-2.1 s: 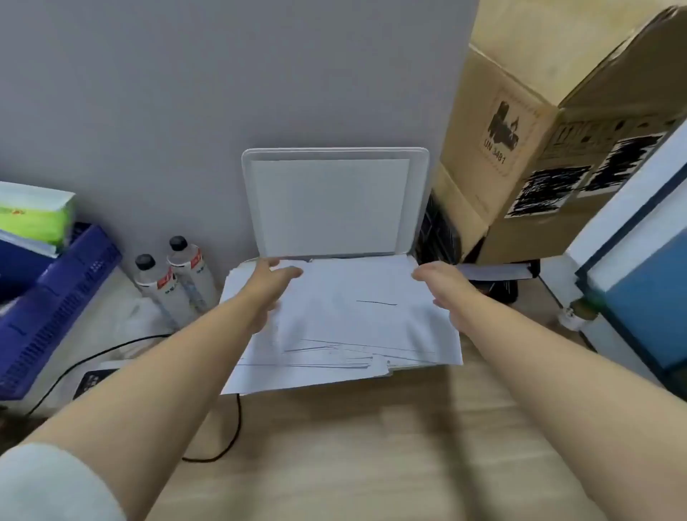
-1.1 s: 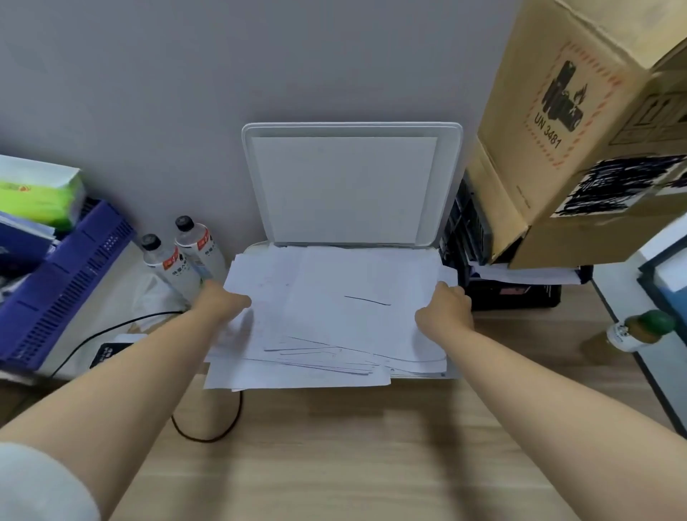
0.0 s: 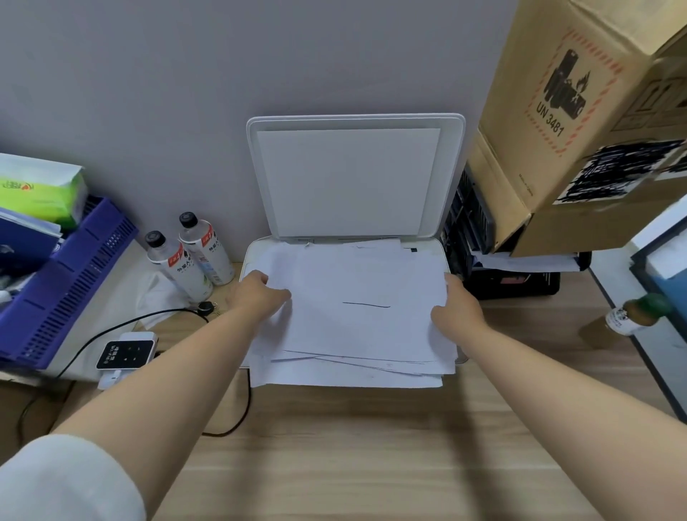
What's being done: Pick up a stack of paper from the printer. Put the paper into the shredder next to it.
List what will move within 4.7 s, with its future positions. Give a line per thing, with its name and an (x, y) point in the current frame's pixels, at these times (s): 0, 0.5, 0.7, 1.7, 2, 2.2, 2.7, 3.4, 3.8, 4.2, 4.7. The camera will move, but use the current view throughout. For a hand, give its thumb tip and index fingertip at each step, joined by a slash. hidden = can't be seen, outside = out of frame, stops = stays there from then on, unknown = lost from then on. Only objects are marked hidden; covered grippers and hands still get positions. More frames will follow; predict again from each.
stack of white paper: (354, 310) (343, 310) (343, 314) (354, 236) (359, 262) (360, 269) (382, 290) (419, 460) (422, 465) (511, 453) (602, 395)
left hand: (286, 290)/(264, 278) (276, 293)/(258, 288) (277, 297)/(252, 290) (271, 242)/(274, 222) (287, 271)/(282, 236) (296, 272)/(292, 245) (319, 281)/(320, 258) (353, 446)/(342, 409) (357, 441)/(351, 414) (431, 383)/(420, 370) (474, 297)/(485, 285)
right hand: (440, 308)/(439, 276) (407, 292)/(423, 276) (406, 294)/(431, 288) (438, 228)/(440, 204) (443, 257)/(448, 229) (435, 263)/(435, 242) (475, 298)/(471, 280) (490, 453)/(486, 434) (485, 463)/(480, 438) (573, 465)/(553, 442) (635, 448)/(619, 437)

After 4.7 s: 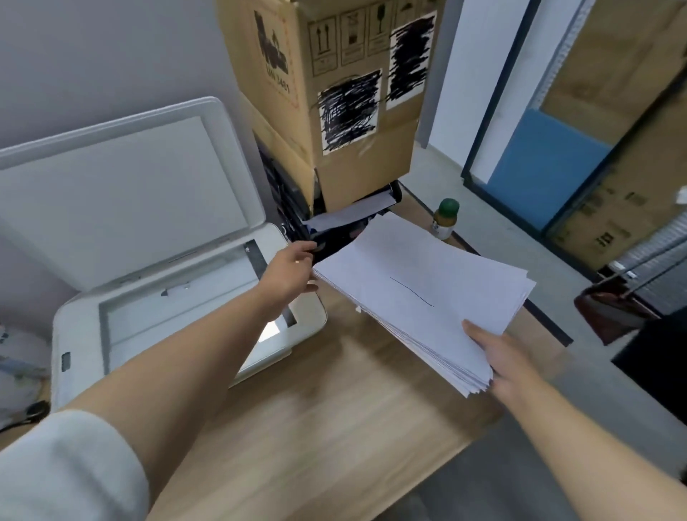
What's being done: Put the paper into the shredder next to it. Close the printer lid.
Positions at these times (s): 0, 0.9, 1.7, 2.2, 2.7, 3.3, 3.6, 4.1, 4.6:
stack of white paper: (421, 295) (411, 229) (412, 226) (409, 223) (390, 206) (359, 195) stops
white printer lid: (123, 199) (123, 199) (123, 199) (123, 199) (123, 199) (123, 199) (123, 199) (144, 200) (179, 278)
left hand: (305, 262)/(315, 246) (333, 253)/(323, 235) (328, 231)/(317, 214) (338, 229)/(339, 235) (328, 227)/(334, 227) (228, 225)/(231, 217) (22, 210)/outside outside (32, 351)/(44, 325)
right hand: (462, 322)/(454, 319) (435, 252)/(428, 256) (439, 249)/(435, 247) (431, 252)/(427, 250) (394, 232)/(394, 227) (337, 237)/(336, 240) (222, 167)/(229, 163) (183, 117)/(221, 97) (280, 248)/(280, 245)

